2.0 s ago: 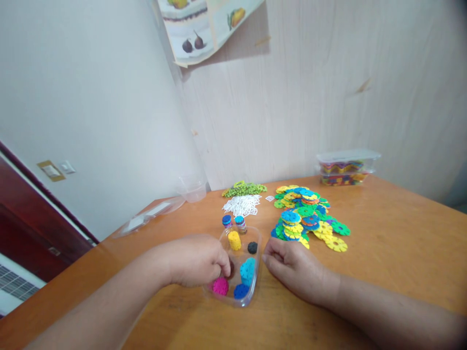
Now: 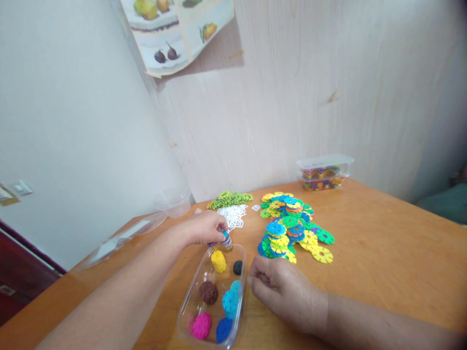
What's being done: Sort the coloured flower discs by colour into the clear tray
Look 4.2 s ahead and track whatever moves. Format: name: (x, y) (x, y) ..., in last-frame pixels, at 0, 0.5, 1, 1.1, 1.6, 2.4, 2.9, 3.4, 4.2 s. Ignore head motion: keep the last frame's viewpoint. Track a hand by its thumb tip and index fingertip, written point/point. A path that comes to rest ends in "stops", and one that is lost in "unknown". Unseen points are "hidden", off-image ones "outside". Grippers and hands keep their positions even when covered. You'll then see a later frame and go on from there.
light blue flower disc: (225, 234) (225, 234) (227, 290) (227, 294) (231, 297) (235, 291) stops
dark blue flower disc: (210, 238) (210, 238) (210, 238) (210, 238) (210, 238) (211, 236) (210, 235) (211, 286) (218, 320)
left hand: (224, 239)/(226, 238) (225, 241)/(227, 237) (220, 300)/(230, 290) (219, 306)/(229, 291) (220, 302)/(229, 293) (214, 242)/(215, 235) (214, 243)/(217, 239) (213, 300)/(215, 284) (217, 341)/(218, 320)

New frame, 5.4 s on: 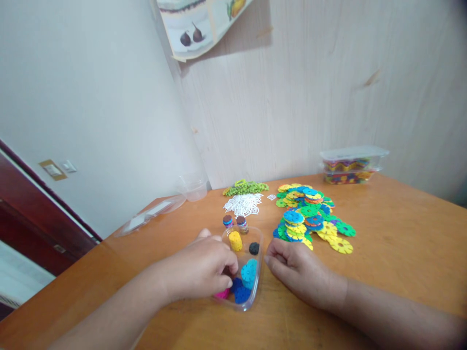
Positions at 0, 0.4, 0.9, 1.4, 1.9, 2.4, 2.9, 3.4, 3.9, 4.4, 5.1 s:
dark blue flower disc: (236, 286) (238, 286) (238, 287) (233, 286) (241, 294) stops
brown flower disc: (228, 219) (228, 219) (228, 219) (228, 219) (228, 219) (228, 219) (227, 218) (223, 213) (224, 246) (225, 262) (225, 262)
left hand: (226, 282)/(231, 290) (232, 292)/(231, 287) (232, 282)/(231, 282) (223, 283)/(222, 289) (232, 289)/(230, 299) (224, 241)/(222, 249) (229, 224)/(230, 220) (228, 220)/(229, 218) (226, 252)/(230, 246) (216, 268)/(229, 258) (239, 220)/(240, 216)

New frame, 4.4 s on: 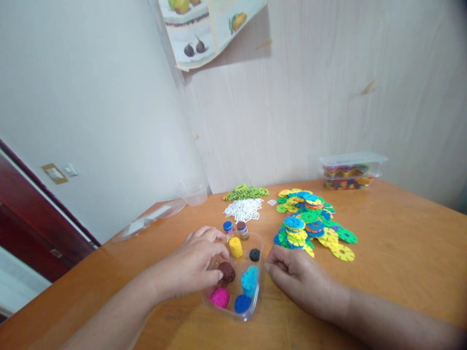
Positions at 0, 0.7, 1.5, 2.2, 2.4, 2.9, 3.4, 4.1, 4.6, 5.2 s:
brown flower disc: (242, 226) (242, 225) (233, 218) (224, 269) (226, 270) (226, 270) (226, 270) hidden hidden hidden
dark blue flower disc: (228, 226) (228, 226) (228, 226) (228, 226) (228, 226) (228, 226) (227, 222) (234, 295) (237, 293) (237, 291)
left hand: (217, 275)/(230, 265) (240, 225)/(240, 222) (236, 225)/(238, 220) (222, 274)/(230, 268) (221, 270)/(229, 262) (223, 226)/(225, 220) (229, 227)/(229, 224) (229, 302)/(238, 301) (225, 292)/(235, 301) (232, 292)/(233, 293)

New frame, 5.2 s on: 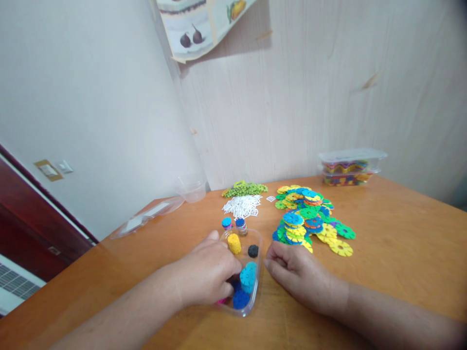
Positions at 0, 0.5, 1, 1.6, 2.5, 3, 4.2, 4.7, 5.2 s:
dark blue flower disc: (236, 287) (236, 282) (235, 281) (235, 282) (235, 283) (232, 290) (241, 300) stops
left hand: (230, 288)/(232, 289) (229, 283)/(236, 284) (228, 282)/(237, 282) (229, 285)/(235, 281) (230, 281)/(235, 286) (226, 286)/(229, 286) (197, 218)/(198, 230) (212, 225)/(210, 243) (216, 228)/(213, 245)
right hand: (269, 263)/(274, 272) (270, 263)/(273, 272) (269, 263)/(273, 272) (270, 263)/(272, 271) (269, 263)/(273, 272) (271, 265)/(273, 273) (270, 262)/(274, 271) (276, 240)/(272, 239) (238, 247)/(236, 249)

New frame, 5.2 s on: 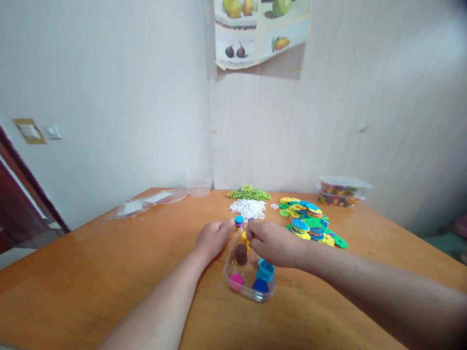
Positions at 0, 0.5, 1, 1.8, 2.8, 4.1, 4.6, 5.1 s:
light blue flower disc: (239, 219) (239, 219) (239, 219) (239, 219) (239, 219) (238, 220) (239, 217) (258, 244)
right hand: (256, 241)/(253, 242) (254, 244)/(248, 244) (252, 245)/(249, 244) (252, 250)/(249, 252) (264, 212)/(261, 213) (239, 225)/(239, 220) (241, 221)/(240, 216) (267, 250)/(254, 245)

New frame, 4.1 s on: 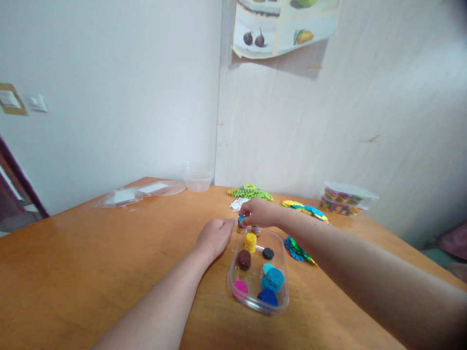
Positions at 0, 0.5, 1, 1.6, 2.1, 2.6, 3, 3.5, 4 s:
light blue flower disc: (241, 220) (242, 217) (266, 249) (274, 270) (275, 276) (275, 276) (275, 276) (275, 276) hidden
light blue flower disc: hidden hidden (242, 221) (242, 221) (242, 221) (241, 220) (241, 219) (263, 237) (275, 273)
right hand: (242, 226)/(241, 220) (245, 221)/(243, 216) (278, 257)/(263, 249) (281, 281)/(273, 267) (272, 239)/(268, 237) (243, 225)/(241, 217) (244, 225)/(243, 221) (268, 246)/(264, 240) (281, 282)/(275, 267)

